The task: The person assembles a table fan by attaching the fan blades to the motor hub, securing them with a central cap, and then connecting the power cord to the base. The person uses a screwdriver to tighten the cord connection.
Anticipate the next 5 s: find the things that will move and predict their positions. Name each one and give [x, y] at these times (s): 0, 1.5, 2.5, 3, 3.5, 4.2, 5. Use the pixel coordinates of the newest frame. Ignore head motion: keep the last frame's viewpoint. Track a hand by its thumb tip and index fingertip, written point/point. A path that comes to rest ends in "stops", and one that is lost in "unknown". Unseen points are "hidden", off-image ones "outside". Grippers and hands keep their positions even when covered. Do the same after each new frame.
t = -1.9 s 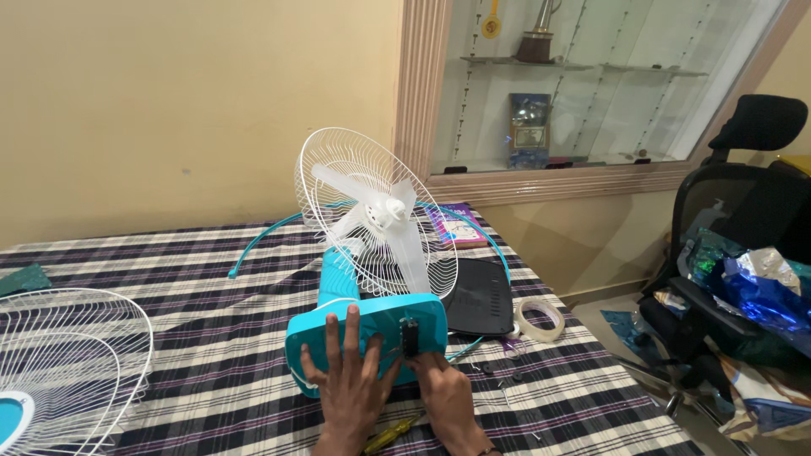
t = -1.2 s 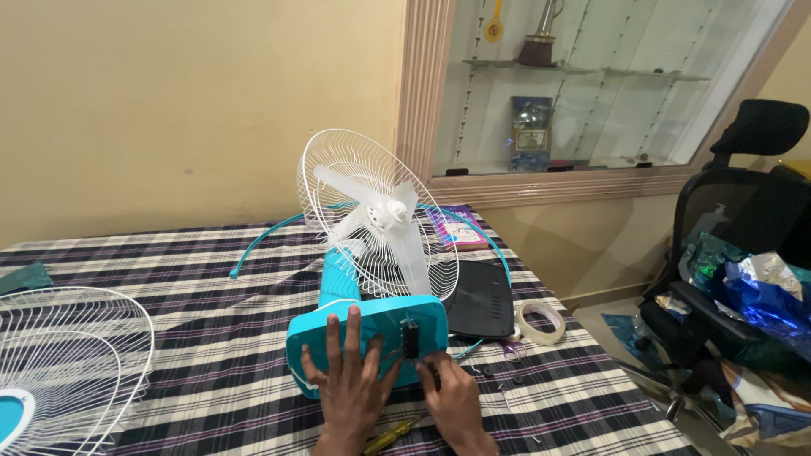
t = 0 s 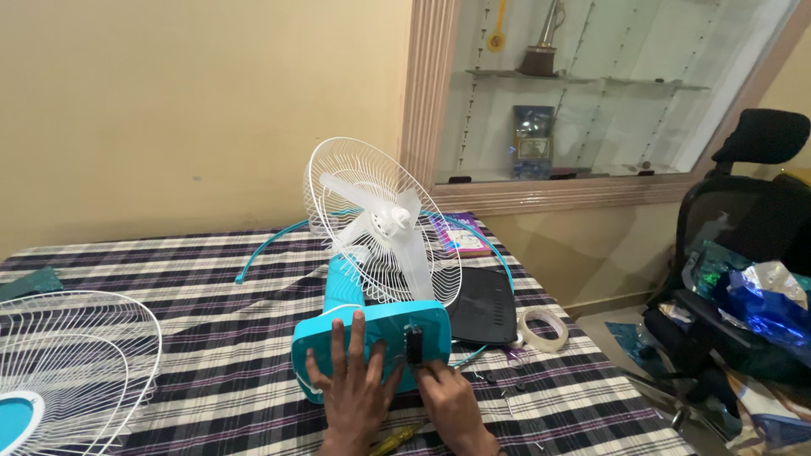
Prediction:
yellow-handled screwdriver: [398, 438] [398, 438] [398, 438] [398, 438] [398, 438] [431, 425] [454, 443]
left hand: [401, 367]/[378, 347] [398, 363]/[380, 347] [431, 404]/[429, 396] [425, 402]/[422, 392] [417, 387]/[417, 368] [426, 428]/[422, 425] [453, 404]/[446, 393]
right hand: [420, 381]/[419, 370] [455, 354]/[461, 361] [488, 343]/[491, 332] [499, 348]/[499, 340] [482, 368]/[469, 353] [477, 361]/[470, 353] [503, 358]/[501, 348]

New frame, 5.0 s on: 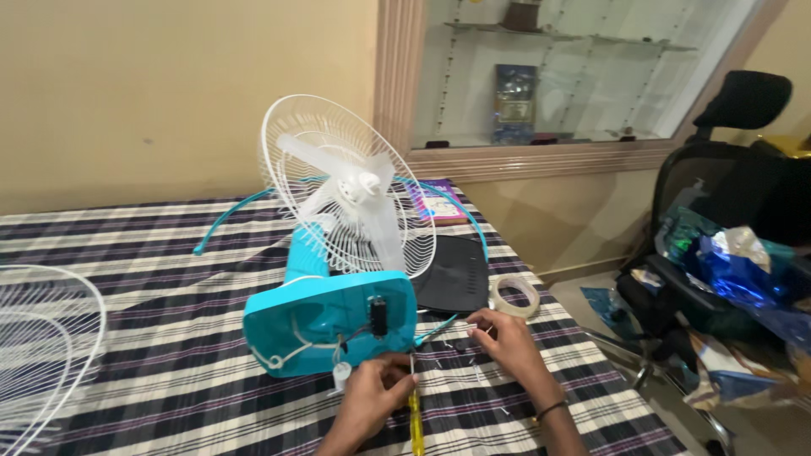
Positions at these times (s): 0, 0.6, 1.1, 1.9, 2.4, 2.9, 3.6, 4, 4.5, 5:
white cylindrical capacitor: [342, 375] [342, 375] [342, 375] [342, 375] [342, 375] [342, 375] [342, 375] [338, 386] [347, 333] [347, 328]
left hand: [416, 379]/[410, 368] [422, 386]/[413, 369] [445, 352]/[453, 337] [450, 337]/[451, 333] [444, 332]/[445, 336] [443, 339]/[443, 328] [324, 370]/[314, 360] [341, 400]/[333, 379] [354, 344]/[342, 328] [352, 337]/[338, 317]
right hand: [470, 332]/[469, 322] [475, 337]/[475, 327] [478, 331]/[477, 323] [469, 328]/[464, 322] [456, 335]/[447, 328] [450, 337]/[450, 335] [409, 344]/[413, 342] [364, 356]/[368, 355] [376, 354]/[381, 354] [363, 364]/[367, 356]

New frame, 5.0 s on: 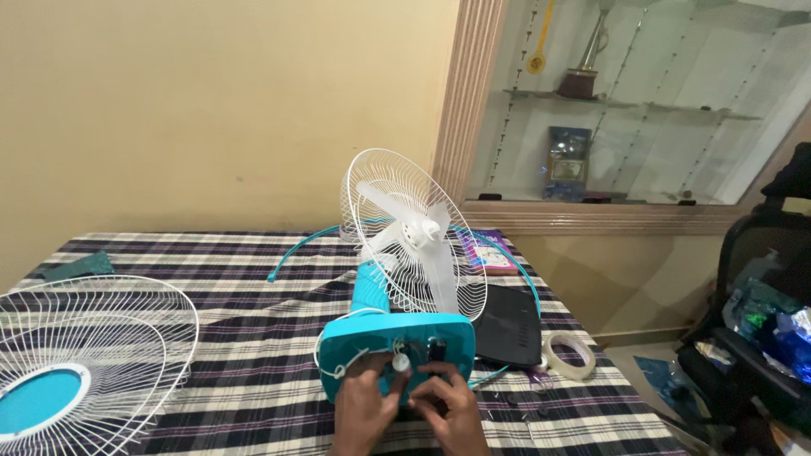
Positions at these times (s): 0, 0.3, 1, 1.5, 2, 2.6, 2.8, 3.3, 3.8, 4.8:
left hand: [405, 372]/[394, 352] [404, 373]/[398, 355] [403, 379]/[394, 364] [397, 378]/[394, 366] [376, 383]/[375, 369] [391, 388]/[385, 377] [388, 382]/[389, 378] [393, 383]/[389, 378] [390, 379]/[386, 381] [396, 378]/[400, 374]

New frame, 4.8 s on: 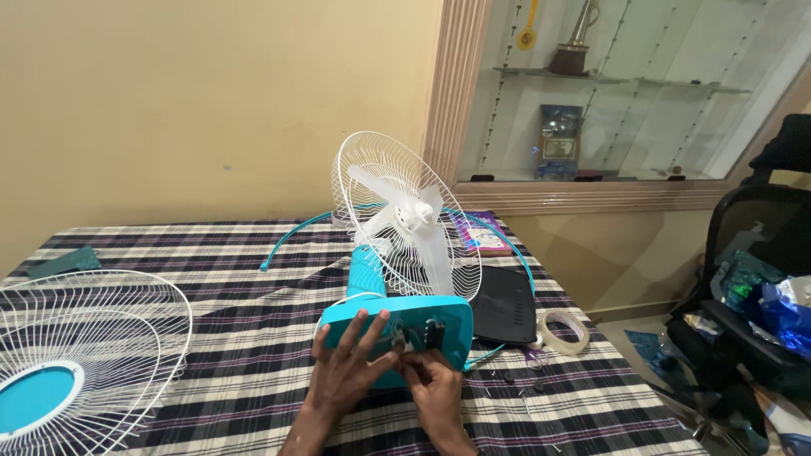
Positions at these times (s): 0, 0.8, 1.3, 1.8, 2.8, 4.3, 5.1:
left hand: [392, 357]/[395, 353] [386, 351]/[396, 341] [390, 349]/[393, 344] [387, 348]/[394, 339] [388, 346]/[393, 339] [386, 344]/[393, 338] [381, 338]/[386, 335]
right hand: [403, 364]/[402, 359] [402, 370]/[402, 362] [401, 371]/[400, 366] [399, 379]/[398, 377] [397, 372]/[397, 369] [406, 369]/[402, 360] [401, 361]/[396, 364]

